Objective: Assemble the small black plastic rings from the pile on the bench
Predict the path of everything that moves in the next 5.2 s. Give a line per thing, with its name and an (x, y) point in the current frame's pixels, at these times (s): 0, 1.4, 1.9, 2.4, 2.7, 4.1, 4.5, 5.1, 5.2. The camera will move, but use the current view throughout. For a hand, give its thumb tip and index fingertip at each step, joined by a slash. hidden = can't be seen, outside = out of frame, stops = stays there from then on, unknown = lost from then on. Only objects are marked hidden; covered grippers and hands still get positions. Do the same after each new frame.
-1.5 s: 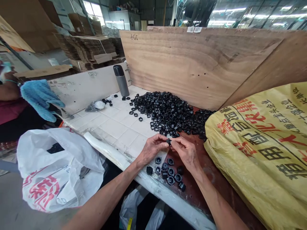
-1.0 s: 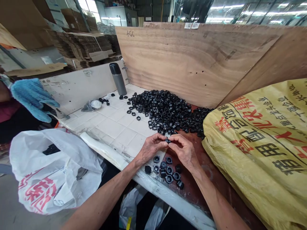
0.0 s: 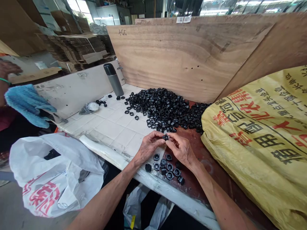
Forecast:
bunch of assembled black rings: (166, 169) (166, 169) (166, 169) (163, 172) (167, 173) (149, 209) hidden hidden hidden
black plastic cap: hidden hidden hidden (201, 183) (201, 183) (201, 183) (202, 180) (170, 137) (170, 137)
left hand: (166, 141)/(164, 137) (166, 142)/(165, 138) (161, 150)/(164, 145) (163, 188)/(167, 164) (162, 175)/(168, 167) unknown
right hand: (168, 140)/(166, 139) (167, 142)/(168, 141) (169, 151)/(171, 149) (166, 178)/(163, 163) (169, 176)/(163, 166) (152, 213)/(150, 196) (199, 180)/(196, 173) (172, 140)/(170, 136) (172, 141)/(170, 136)

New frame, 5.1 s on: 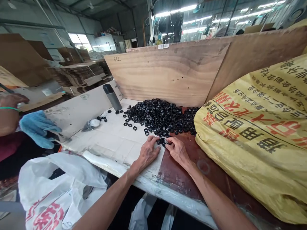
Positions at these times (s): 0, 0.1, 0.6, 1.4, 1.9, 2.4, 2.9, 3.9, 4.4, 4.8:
left hand: (158, 148)/(160, 138) (154, 148)/(156, 137) (136, 121)/(126, 119) (153, 147)/(151, 140) (156, 156)/(157, 155) (155, 154)/(154, 148) stops
right hand: (168, 145)/(166, 141) (168, 145)/(166, 141) (166, 146)/(164, 144) (168, 148)/(164, 147) (163, 151)/(161, 149) (159, 151)/(156, 149) (159, 151)/(157, 148) (158, 151)/(158, 154) stops

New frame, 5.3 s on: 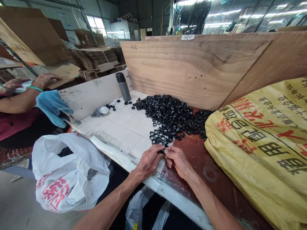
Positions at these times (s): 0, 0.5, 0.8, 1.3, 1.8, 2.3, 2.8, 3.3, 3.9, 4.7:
black plastic ring piece: (162, 151) (162, 170) stops
black plastic ring piece: hidden (166, 147) (166, 147) (160, 150) stops
left hand: (160, 154)/(165, 148) (154, 153)/(152, 149) (157, 152)/(157, 147) (157, 154)/(159, 148) (160, 154)/(161, 148) (160, 155)/(160, 150) (159, 152)/(158, 149) (159, 155)/(160, 150) (157, 152)/(158, 148) (159, 152)/(159, 148)
right hand: (164, 151)/(168, 155) (166, 149)/(167, 146) (166, 148)/(165, 146) (163, 151)/(162, 148) (163, 151)/(161, 150) (163, 150)/(161, 150) (163, 152)/(159, 151) (163, 150)/(162, 146) (160, 154)/(162, 156) (162, 152)/(161, 150)

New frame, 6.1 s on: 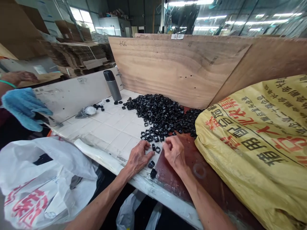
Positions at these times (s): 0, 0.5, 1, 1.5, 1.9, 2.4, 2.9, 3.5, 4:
black plastic ring piece: hidden hidden (165, 148) (164, 147) (158, 148) (156, 147) stops
left hand: (153, 152)/(151, 148) (158, 154)/(156, 146) (157, 154)/(160, 150) (156, 153)/(157, 152) (154, 152)/(155, 147) stops
right hand: (167, 143)/(166, 141) (168, 142)/(167, 135) (171, 148)/(171, 145) (165, 149)/(162, 147) (159, 151)/(158, 144) (159, 149)/(158, 145) (158, 149)/(157, 148) (157, 149)/(157, 148) (157, 148)/(161, 155)

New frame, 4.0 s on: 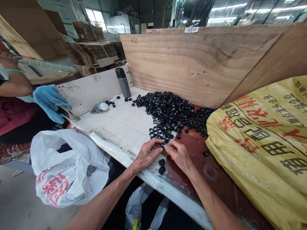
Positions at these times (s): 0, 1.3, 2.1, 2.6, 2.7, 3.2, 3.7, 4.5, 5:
black plastic ring piece: (163, 146) (162, 144) (163, 146) (154, 167) (154, 167) (154, 167) (154, 167) hidden hidden
black plastic ring piece: hidden hidden hidden (176, 141) (175, 143) (168, 145) (164, 144) stops
right hand: (166, 145)/(169, 153) (166, 145)/(166, 152) (165, 148)/(165, 150) (178, 141)/(175, 137) (174, 143)/(172, 139) (171, 146)/(169, 148) (169, 145)/(167, 141) (169, 148)/(165, 147) unknown

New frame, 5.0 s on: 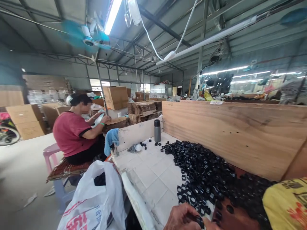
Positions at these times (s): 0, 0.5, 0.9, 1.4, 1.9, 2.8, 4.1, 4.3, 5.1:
black plastic ring piece: (200, 222) (199, 218) (200, 223) outside stops
black plastic cap: outside outside outside outside (211, 224) (214, 229) (201, 220) stops
left hand: (200, 229)/(196, 218) (198, 220)/(199, 218) (200, 226)/(202, 221) (194, 213)/(191, 211) (195, 217)/(196, 204) (195, 221)/(195, 210) (203, 229)/(200, 218) (204, 228)/(201, 218) (202, 225)/(198, 215)

